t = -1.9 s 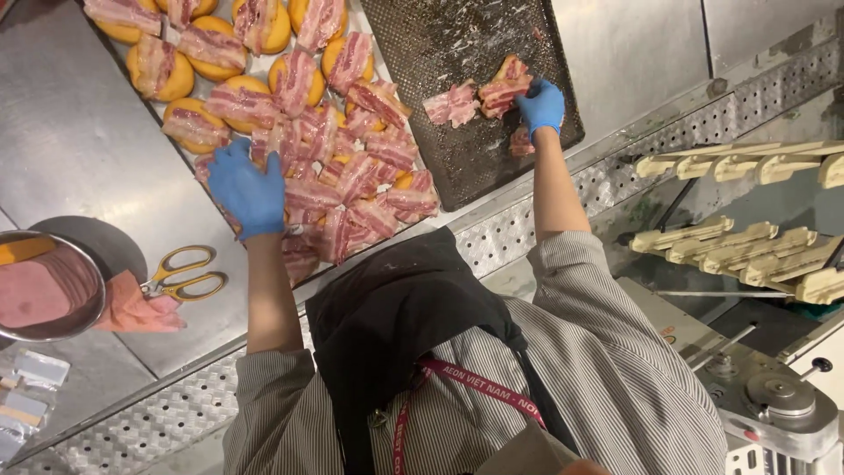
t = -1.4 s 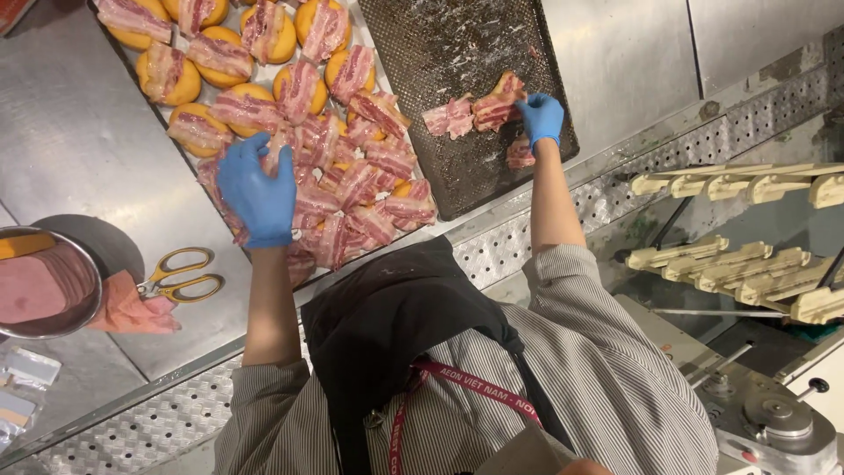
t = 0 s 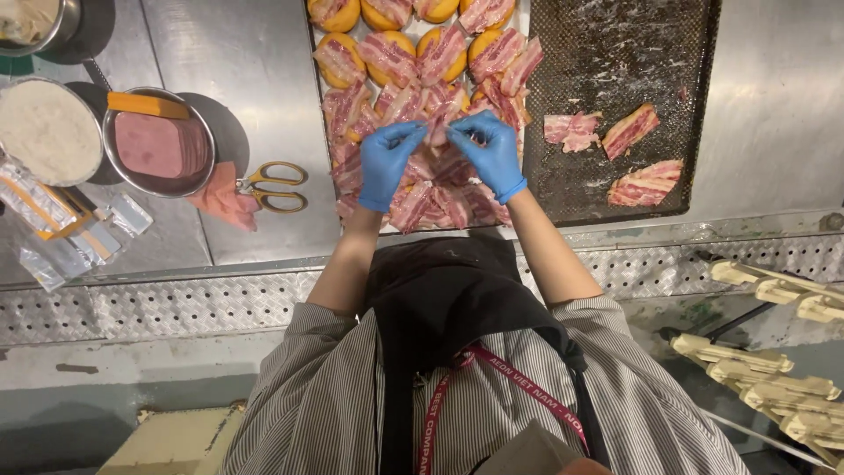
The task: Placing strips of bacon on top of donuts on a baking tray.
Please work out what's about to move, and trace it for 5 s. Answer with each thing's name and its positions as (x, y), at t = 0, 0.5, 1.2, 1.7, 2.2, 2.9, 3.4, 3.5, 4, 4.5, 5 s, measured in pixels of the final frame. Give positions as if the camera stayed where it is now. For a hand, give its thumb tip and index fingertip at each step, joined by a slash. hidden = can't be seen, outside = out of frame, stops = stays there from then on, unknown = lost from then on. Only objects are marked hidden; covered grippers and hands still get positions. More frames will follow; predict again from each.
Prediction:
pink bacon strip: (437, 129) (390, 114) (373, 111) (322, 111) (350, 71) (334, 73) (349, 76) (350, 78) (350, 81) (350, 75) (349, 69)
pink bacon strip: (440, 132) (467, 127) (416, 98) (386, 80) hidden hidden hidden hidden hidden hidden (402, 74)
left hand: (418, 132)/(419, 123) (355, 108)/(349, 112) (344, 103)/(323, 97) (307, 97)/(303, 98) (336, 77)/(325, 71) (317, 76)/(312, 72) (336, 76)/(326, 71) (328, 81)/(317, 75) (336, 83)/(333, 83) (358, 55)/(350, 51) (326, 105)/(320, 107)
right hand: (452, 133)/(452, 127) (502, 128)/(505, 131) (425, 80)/(430, 80) (397, 68)/(399, 68) (380, 86)/(375, 57) (362, 65)/(360, 65) (373, 58)/(371, 54) (388, 48)/(387, 43) (362, 91)/(359, 81) (406, 60)/(411, 43) (549, 73)/(553, 65)

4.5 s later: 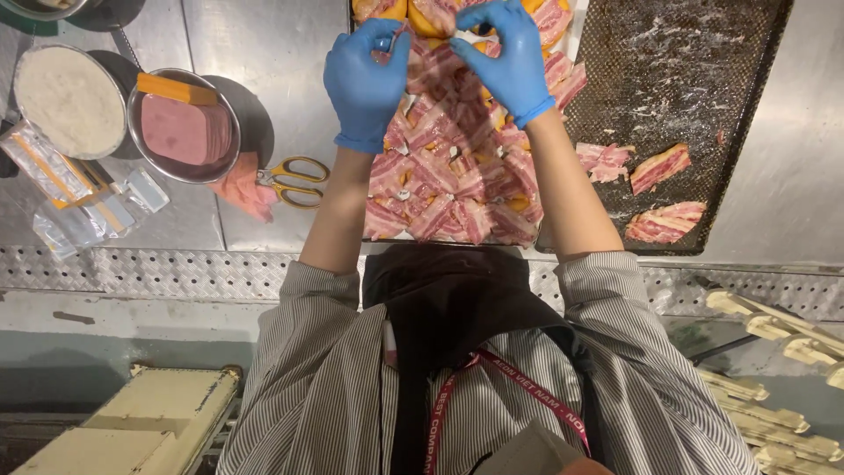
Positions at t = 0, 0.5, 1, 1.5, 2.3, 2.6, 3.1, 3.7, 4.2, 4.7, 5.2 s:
pale streaky bacon strip: (568, 87) (568, 87) (563, 98) (561, 105) (567, 67) stops
browned bacon strip: (659, 168) (659, 168) (659, 168) (659, 168) (659, 168) (649, 158) (642, 159) (589, 125) (542, 82) (507, 75) (507, 58)
wide pink bacon strip: hidden hidden hidden hidden hidden hidden hidden (658, 149) (658, 149) (658, 149) (623, 143)
left hand: (406, 32)/(398, 27) (358, 80)/(352, 81) (361, 76)/(347, 64) (359, 91)/(346, 79) (379, 83)/(371, 71) (393, 77)/(386, 65) (398, 82)/(389, 71) (519, 119)/(522, 85) (521, 62)/(521, 49) (463, 47)/(468, 39) (482, 38)/(489, 5)
right hand: (454, 44)/(462, 27) (594, 78)/(599, 70) (578, 81)/(585, 70) (571, 99)/(580, 91) (596, 166)/(611, 152) (634, 157)/(652, 146) (636, 155)/(651, 162) (585, 129)/(601, 125) (511, 105)/(526, 88) (517, 97)/(525, 79) (628, 151)/(638, 159)

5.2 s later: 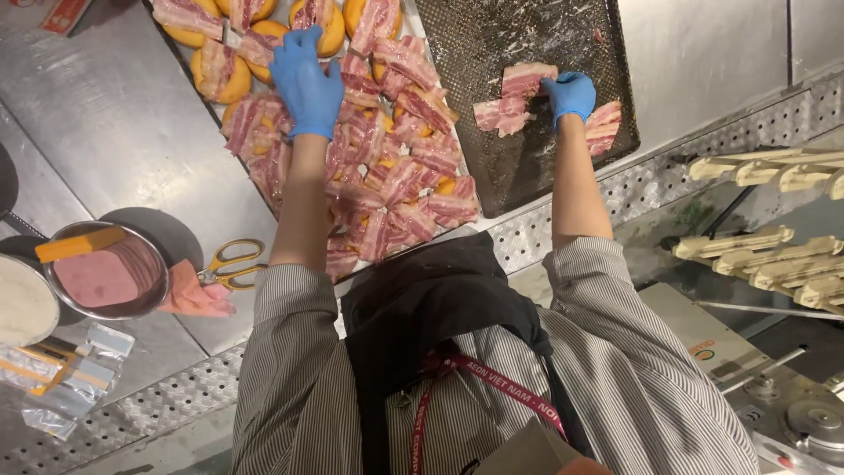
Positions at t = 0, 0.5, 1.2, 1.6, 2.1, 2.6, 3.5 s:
wide pink bacon strip: (529, 79) (484, 87) (415, 141) (417, 134) (417, 130) (319, 158) (361, 19)
thin pink bacon strip: hidden hidden hidden (430, 128) (446, 116) (457, 73) (423, 53)
left hand: (335, 63)/(321, 33) (446, 94)/(445, 62) (417, 134)/(413, 132) (411, 139)/(416, 125) (408, 150)/(404, 146) (339, 157)/(335, 148) (333, 10)/(328, 16)
right hand: (544, 81)/(558, 83) (495, 88)/(504, 76) (433, 126)/(429, 122) (433, 120)/(432, 121) (465, 103)/(464, 104) (465, 54)/(464, 58) (521, 45)/(523, 35)

